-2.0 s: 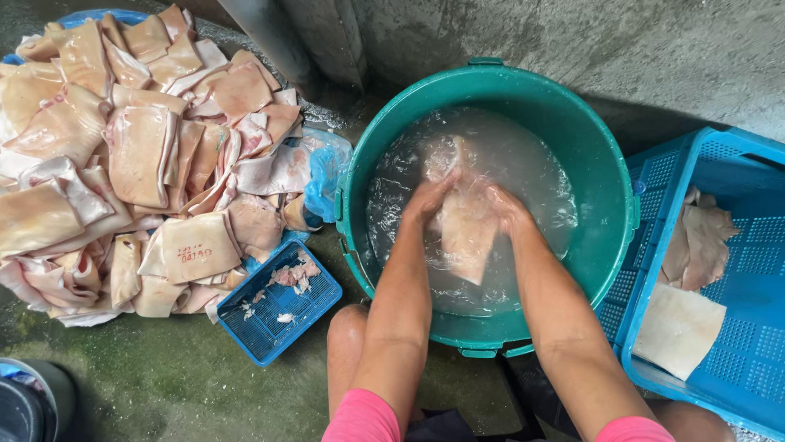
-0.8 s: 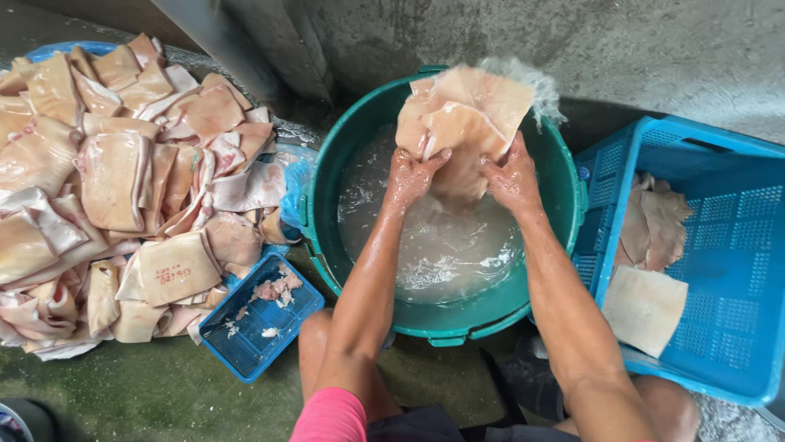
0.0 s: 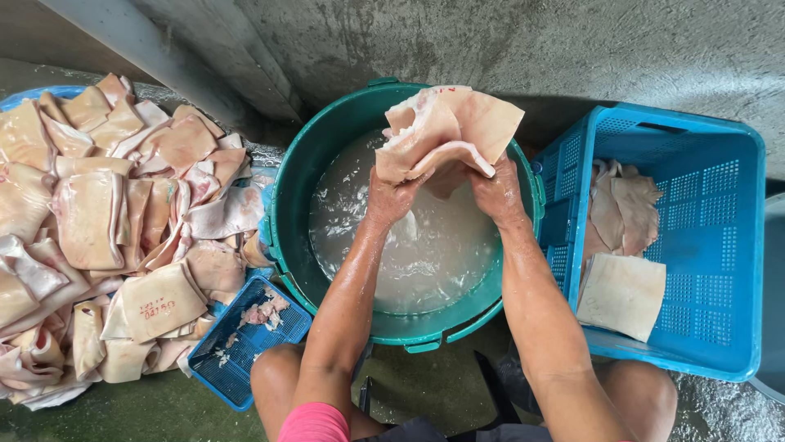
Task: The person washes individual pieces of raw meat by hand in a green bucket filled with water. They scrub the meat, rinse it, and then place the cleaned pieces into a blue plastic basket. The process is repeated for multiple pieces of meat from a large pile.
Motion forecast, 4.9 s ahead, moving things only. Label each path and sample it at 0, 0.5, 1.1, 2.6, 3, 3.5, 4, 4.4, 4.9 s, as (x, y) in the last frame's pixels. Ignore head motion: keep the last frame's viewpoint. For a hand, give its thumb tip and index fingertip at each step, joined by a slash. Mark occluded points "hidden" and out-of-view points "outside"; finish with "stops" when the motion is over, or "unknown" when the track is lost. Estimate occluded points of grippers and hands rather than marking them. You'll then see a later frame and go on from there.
bunch of pork skin pieces: (446, 135) (470, 143) (745, 217) (605, 269) (596, 263) (625, 276) stops
left hand: (432, 172)/(423, 148) (458, 174)/(460, 151) (726, 248)/(741, 229) (608, 277)/(608, 236) (610, 275)/(606, 235) (665, 249)/(665, 207) (511, 168)/(486, 116) (427, 226)/(419, 173) (445, 229)/(436, 170)
right hand: (467, 165)/(468, 140) (486, 174)/(495, 140) (732, 271)/(759, 253) (600, 285)/(612, 267) (609, 286)/(620, 268) (690, 210)/(700, 202) (511, 142)/(520, 125) (442, 195)/(453, 167) (477, 230)/(490, 222)

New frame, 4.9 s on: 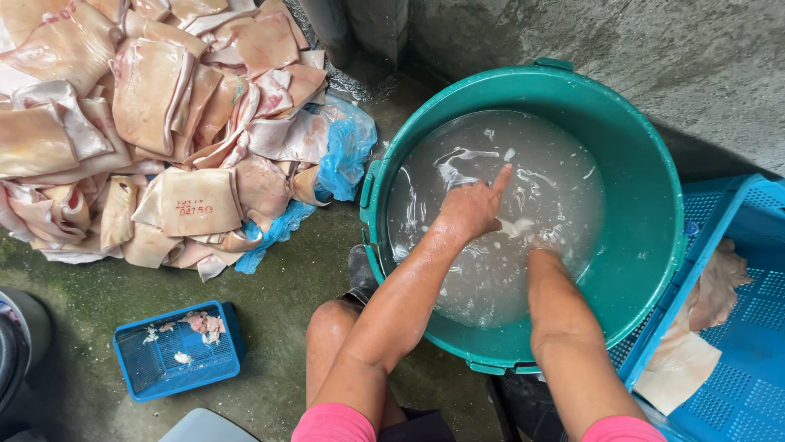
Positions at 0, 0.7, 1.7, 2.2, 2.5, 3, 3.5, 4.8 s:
stack of pork skin slabs: hidden hidden (453, 176) (464, 194) (496, 177) (460, 212) (478, 226) (474, 225)
left hand: (496, 228)/(507, 162) (505, 207)/(493, 160) (438, 190)/(440, 196) (462, 187)/(452, 162) (468, 182)/(458, 172) (436, 176)/(449, 185) (466, 219)/(453, 213) (432, 165)/(452, 177)
right hand: (514, 228)/(530, 223) (533, 207)/(533, 206) (442, 215)/(451, 176) (477, 197)/(473, 189) (531, 159)/(521, 149) (440, 206)/(437, 174) (506, 192)/(510, 191) (448, 184)/(457, 152)

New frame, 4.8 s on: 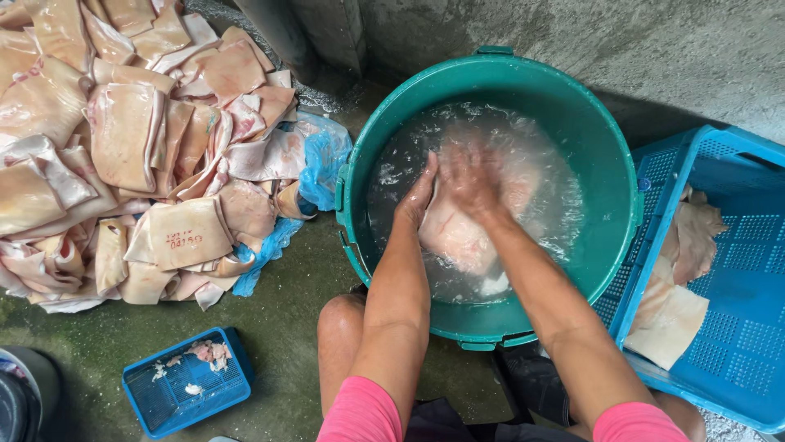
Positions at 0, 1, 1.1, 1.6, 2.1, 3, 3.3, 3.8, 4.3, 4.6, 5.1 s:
stack of pork skin slabs: (472, 211) (481, 188) (482, 178) (473, 193) (465, 200) (462, 195) (464, 166) (510, 120) (527, 114) (527, 111) (530, 109)
left hand: (425, 155)/(445, 166) (445, 189)/(440, 192) (443, 185)/(444, 186) (436, 174)/(451, 179) (436, 163)/(434, 167) (440, 187)/(434, 186) (440, 172)/(433, 162) (477, 137)/(465, 106) (490, 141)/(482, 118) stops
right hand: (442, 173)/(448, 140) (525, 143)/(536, 136) (528, 140)/(529, 127) (505, 164)/(500, 156) (460, 173)/(470, 148) (484, 173)/(494, 152) (481, 165)/(506, 138) (517, 159)/(528, 121) (537, 160)/(543, 143) stops

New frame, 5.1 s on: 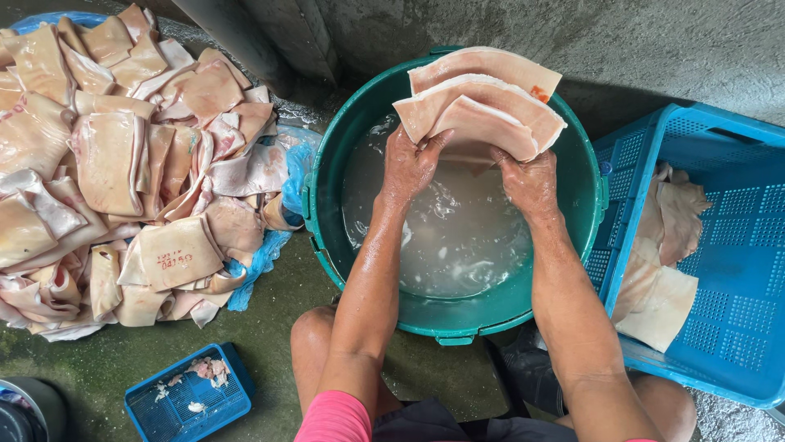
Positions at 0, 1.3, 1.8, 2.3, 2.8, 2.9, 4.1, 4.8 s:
stack of pork skin slabs: (478, 107) (488, 139) (487, 157) (517, 170) outside outside (641, 214) (657, 232)
left hand: (449, 133)/(440, 115) (451, 178)/(444, 156) (454, 199)/(448, 179) (487, 203)/(482, 184) (758, 228)/(752, 194) (761, 233)/(750, 201) (646, 213)/(622, 173) (707, 239)/(735, 195)
right hand: (494, 148)/(497, 133) (503, 189)/(508, 168) (520, 210)/(522, 189) (537, 221)/(543, 205) outside outside (639, 226)/(660, 214) (701, 239)/(773, 228)

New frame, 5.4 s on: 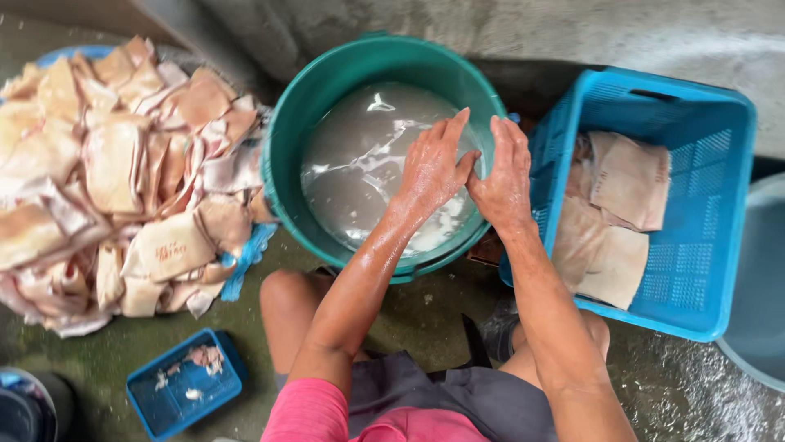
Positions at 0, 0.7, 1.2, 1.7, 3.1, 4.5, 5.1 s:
single pork skin piece: hidden hidden hidden hidden (395, 171) (362, 163) (359, 103)
left hand: (475, 156)/(462, 110) (400, 170)/(392, 134) (392, 171)/(389, 131) (389, 169)/(381, 134) (373, 151)/(404, 171) (364, 164)/(373, 167) (356, 119)/(370, 131)
right hand: (475, 160)/(498, 120) (441, 193)/(456, 168) (407, 189)/(417, 169) (455, 206)/(466, 192) (415, 160)/(418, 164) (381, 148)/(389, 132) (391, 129)/(385, 121)

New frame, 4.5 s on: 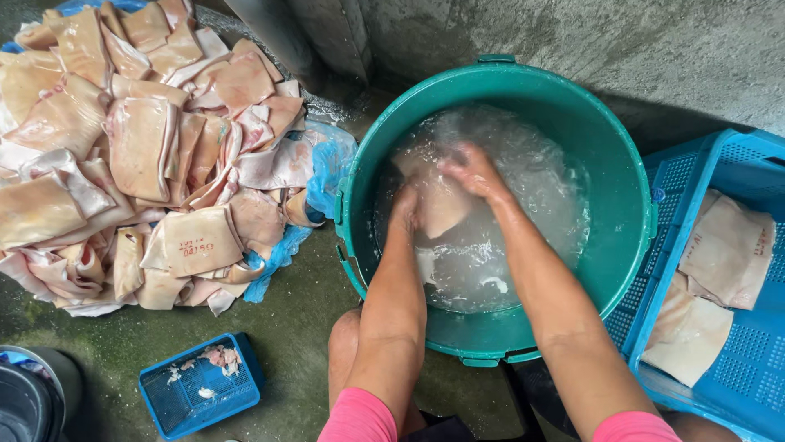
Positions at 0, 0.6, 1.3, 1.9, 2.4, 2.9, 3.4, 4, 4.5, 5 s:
single pork skin piece: (435, 190) (473, 150) stops
handful of white fat scraps: hidden (441, 156) hidden hidden (491, 172) (469, 201) (478, 176) (469, 168) (481, 179) (403, 206)
left hand: (421, 173)/(429, 174) (436, 136)/(447, 149) (421, 257)/(417, 249) (440, 248)/(440, 248) (491, 153)/(506, 159) (462, 181)/(467, 176) (466, 150)/(481, 151) (458, 145)/(479, 145) (483, 171)/(480, 153) (403, 218)/(392, 187)
right hand: (450, 165)/(460, 145) (481, 160)/(472, 147) (472, 292)/(466, 294) (496, 247)/(489, 246) (519, 170)/(509, 164) (480, 169)/(472, 170) (525, 155)/(531, 134) (472, 159)/(465, 155) (482, 166)/(478, 159) (409, 195)/(399, 181)

